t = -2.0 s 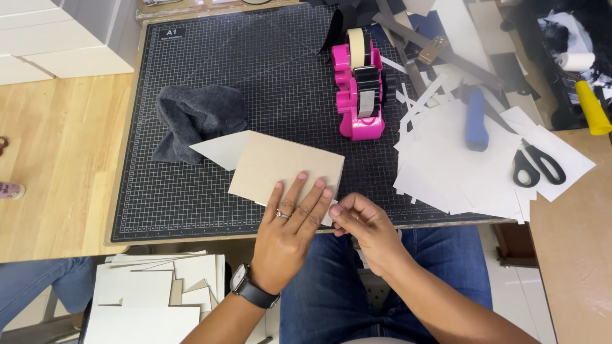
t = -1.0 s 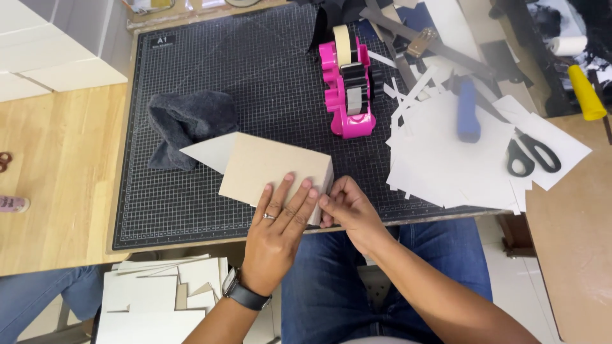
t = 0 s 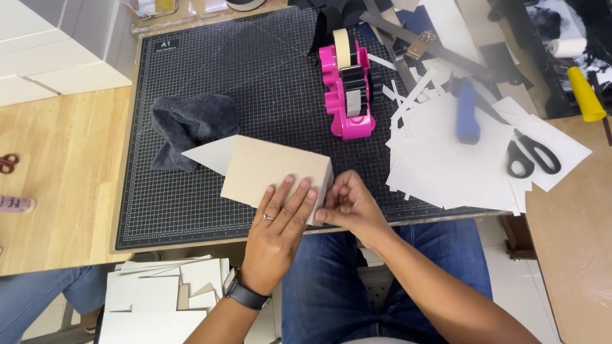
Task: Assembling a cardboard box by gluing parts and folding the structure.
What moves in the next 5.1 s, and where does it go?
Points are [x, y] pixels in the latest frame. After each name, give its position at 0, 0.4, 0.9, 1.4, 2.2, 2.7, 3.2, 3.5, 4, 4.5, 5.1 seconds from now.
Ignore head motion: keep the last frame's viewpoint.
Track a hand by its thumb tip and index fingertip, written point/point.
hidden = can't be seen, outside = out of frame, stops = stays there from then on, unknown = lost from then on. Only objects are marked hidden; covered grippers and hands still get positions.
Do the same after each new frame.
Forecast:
piece of masking tape: [354, 101] [354, 101] [354, 101] [353, 102] [331, 178] [326, 171] [327, 171] [326, 172] [327, 173] [328, 169] [326, 175]
left hand: [305, 217]/[316, 193] [301, 225]/[315, 194] [306, 183]/[323, 165] [308, 181]/[324, 163] [301, 172]/[321, 161] [315, 165]/[320, 160] [321, 165]/[320, 162] [321, 159]/[317, 155] [320, 184]/[325, 169] [330, 174]/[326, 167] [325, 189]/[323, 168]
right hand: [318, 216]/[337, 194] [335, 187]/[347, 181] [365, 117]/[371, 109] [358, 102]/[362, 101] [347, 180]/[338, 180] [341, 173]/[333, 172] [341, 173]/[333, 172] [335, 173]/[331, 173] [329, 172]/[329, 177] [330, 173]/[328, 177] [330, 161]/[329, 164]

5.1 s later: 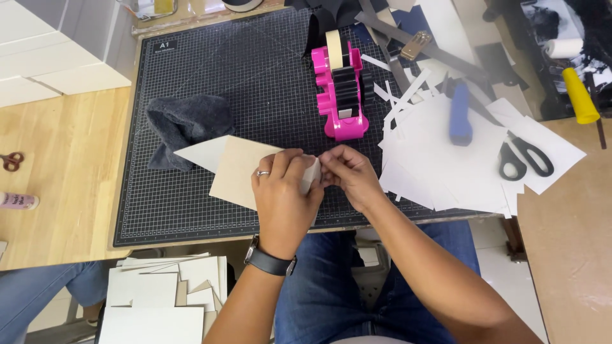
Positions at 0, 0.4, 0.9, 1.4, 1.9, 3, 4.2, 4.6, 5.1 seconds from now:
piece of masking tape: hidden hidden hidden [350, 100] [348, 95] [321, 190] stops
left hand: [314, 183]/[312, 163] [306, 178]/[310, 166] [292, 174]/[305, 167] [292, 170]/[302, 163] [291, 167]/[300, 160] [285, 174]/[298, 165] [296, 191]/[299, 161] [299, 172]/[303, 158] [305, 177]/[305, 163]
right hand: [322, 156]/[321, 159] [355, 130]/[356, 128] [370, 63]/[371, 64] [355, 53]/[372, 60] [350, 91]/[355, 87] [329, 192]/[320, 192] [328, 192]/[321, 190] [328, 191]/[321, 190] [320, 187]/[319, 193]

